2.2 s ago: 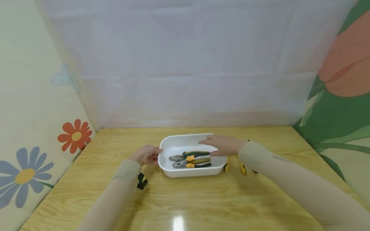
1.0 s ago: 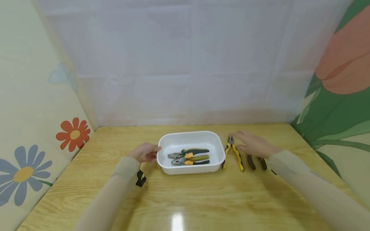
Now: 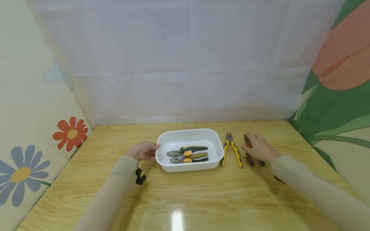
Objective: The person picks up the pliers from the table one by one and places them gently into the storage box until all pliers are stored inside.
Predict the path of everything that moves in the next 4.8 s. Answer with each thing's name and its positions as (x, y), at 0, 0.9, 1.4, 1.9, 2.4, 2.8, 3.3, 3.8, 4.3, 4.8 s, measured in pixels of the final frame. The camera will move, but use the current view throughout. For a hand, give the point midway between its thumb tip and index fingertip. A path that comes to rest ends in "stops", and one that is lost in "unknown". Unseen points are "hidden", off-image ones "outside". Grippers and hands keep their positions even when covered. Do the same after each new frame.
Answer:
black and orange needle-nose pliers: (250, 150) (250, 150) (249, 148) (248, 146) (252, 144) (252, 141) (249, 139) (248, 133) (242, 131) (227, 130)
right hand: (248, 140) (253, 150) unknown

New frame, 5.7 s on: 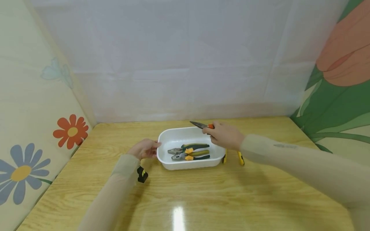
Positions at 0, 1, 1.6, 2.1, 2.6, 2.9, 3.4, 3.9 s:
black and orange needle-nose pliers: (210, 127) (192, 131) (184, 137) (183, 140) (182, 143) (182, 143) (185, 142) (186, 143)
right hand: (210, 136) (195, 140) (188, 146) (187, 149) (186, 151) (186, 149) (194, 146) (207, 134)

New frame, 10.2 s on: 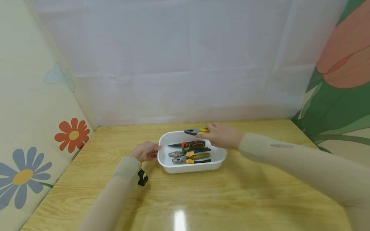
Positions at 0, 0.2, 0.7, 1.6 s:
yellow-handled pliers: (204, 131) (201, 132) (196, 132) (186, 139)
right hand: (206, 140) (204, 140) (197, 142) (188, 148)

